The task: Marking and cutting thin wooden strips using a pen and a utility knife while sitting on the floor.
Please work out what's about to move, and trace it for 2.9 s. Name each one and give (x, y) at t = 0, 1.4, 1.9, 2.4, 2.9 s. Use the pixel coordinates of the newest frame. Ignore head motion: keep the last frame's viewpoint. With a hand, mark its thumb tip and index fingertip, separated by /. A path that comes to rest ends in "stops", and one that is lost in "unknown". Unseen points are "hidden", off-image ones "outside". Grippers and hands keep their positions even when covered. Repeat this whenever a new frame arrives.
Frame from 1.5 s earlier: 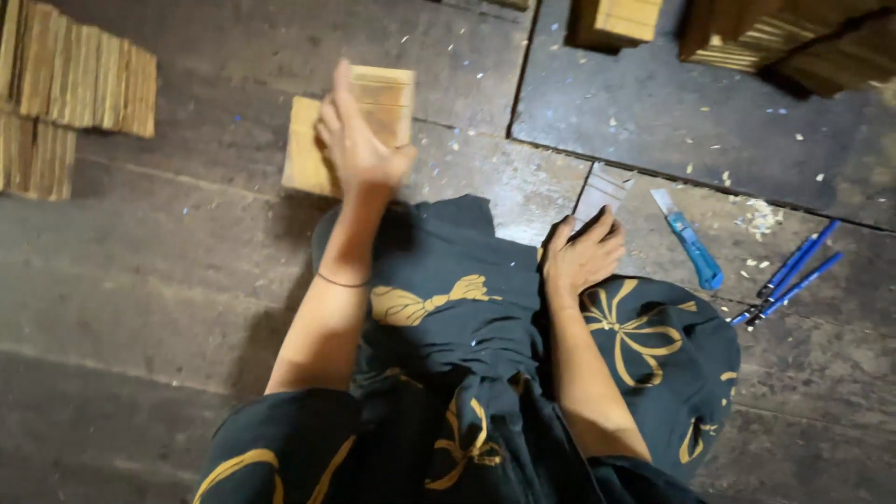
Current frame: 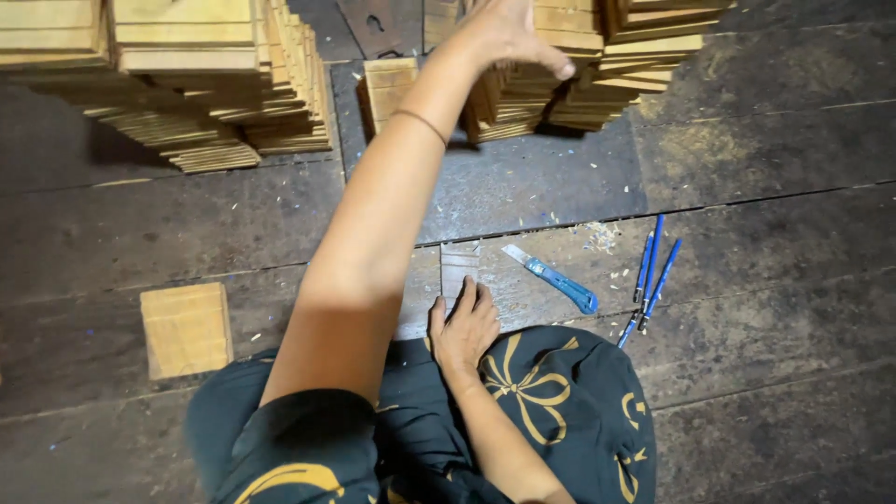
plain thin wooden piece: (186, 330) (404, 282) stops
gray slotted marking template: (461, 276) (460, 276) (436, 279) (395, 289) (395, 287)
left hand: (578, 81)/outside (397, 336)/(385, 280) (388, 332)/(383, 280) (383, 325)/(371, 284) (394, 326)/(379, 279)
right hand: (441, 300)/(470, 279) (433, 303)/(466, 284) (413, 307)/(442, 287) (396, 325)/(419, 303) (401, 326)/(414, 308)

